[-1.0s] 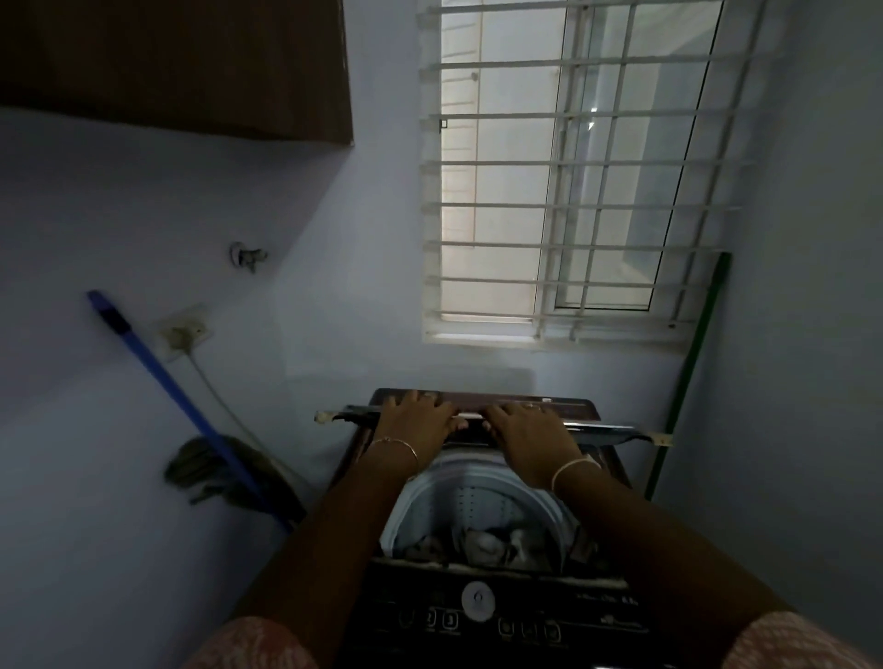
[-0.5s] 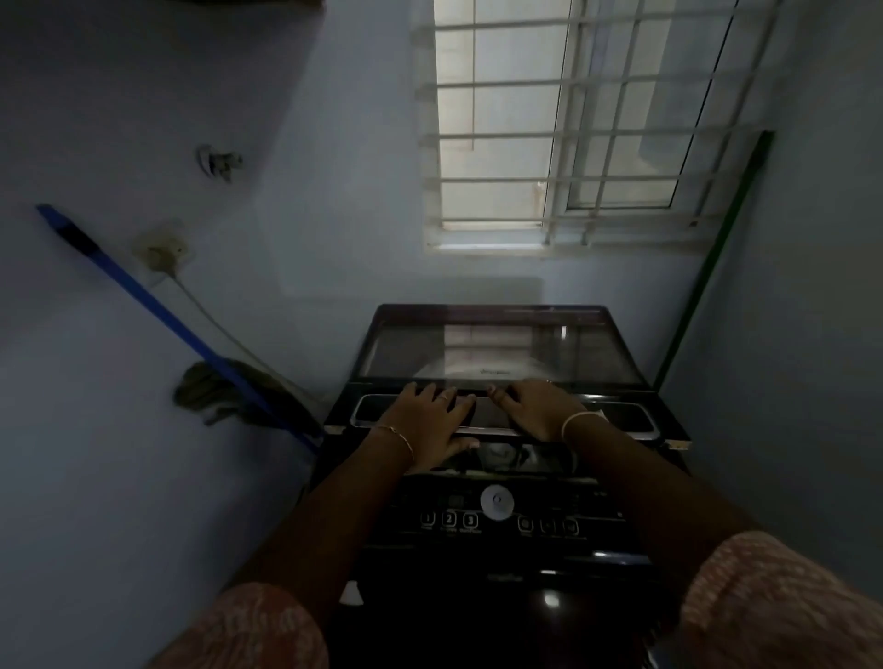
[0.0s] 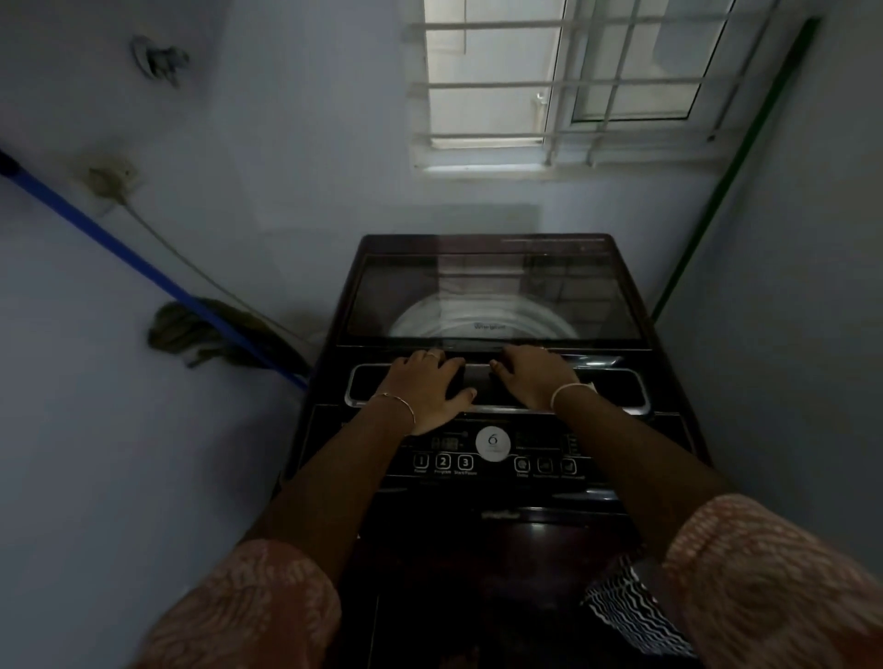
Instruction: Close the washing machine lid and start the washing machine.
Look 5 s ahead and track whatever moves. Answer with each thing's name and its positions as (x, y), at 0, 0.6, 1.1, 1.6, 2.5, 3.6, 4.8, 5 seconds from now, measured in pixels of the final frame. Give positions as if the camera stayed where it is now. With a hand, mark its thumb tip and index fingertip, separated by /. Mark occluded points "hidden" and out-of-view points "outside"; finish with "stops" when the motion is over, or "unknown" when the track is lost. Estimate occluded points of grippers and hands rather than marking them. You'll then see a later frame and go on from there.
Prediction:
left hand: (471, 389)/(460, 355) (465, 383)/(456, 356) (354, 339)/(329, 285) (189, 241)/(151, 192) (146, 212)/(135, 181) (276, 244)/(248, 212) (424, 503)/(416, 450) (428, 504)/(416, 450)
right hand: (492, 360)/(501, 364) (495, 382)/(499, 352) (392, 329)/(379, 279) (228, 233)/(212, 200) (179, 211)/(173, 181) (295, 247)/(292, 215) (521, 497)/(531, 387) (563, 431)/(577, 384)

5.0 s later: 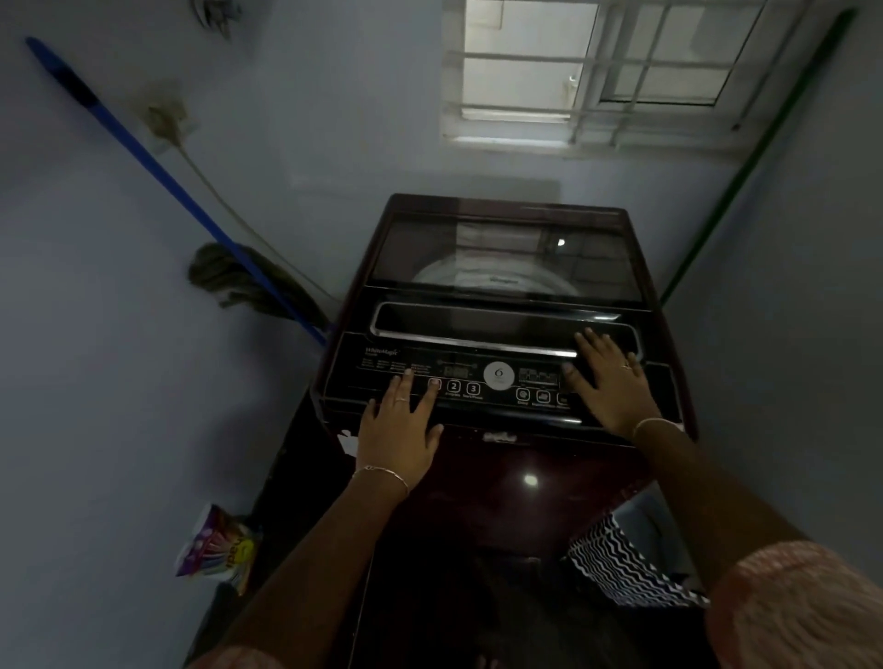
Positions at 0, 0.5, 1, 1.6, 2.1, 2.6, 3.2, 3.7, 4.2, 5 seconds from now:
left hand: (439, 419)/(432, 373) (441, 429)/(435, 373) (437, 437)/(437, 372) (450, 440)/(452, 373) (439, 438)/(452, 374) (443, 446)/(451, 376) (457, 456)/(471, 377) (447, 449)/(471, 375) (452, 449)/(472, 376) (523, 434)/(531, 379)
right hand: (562, 367)/(579, 331) (562, 410)/(597, 343) stops

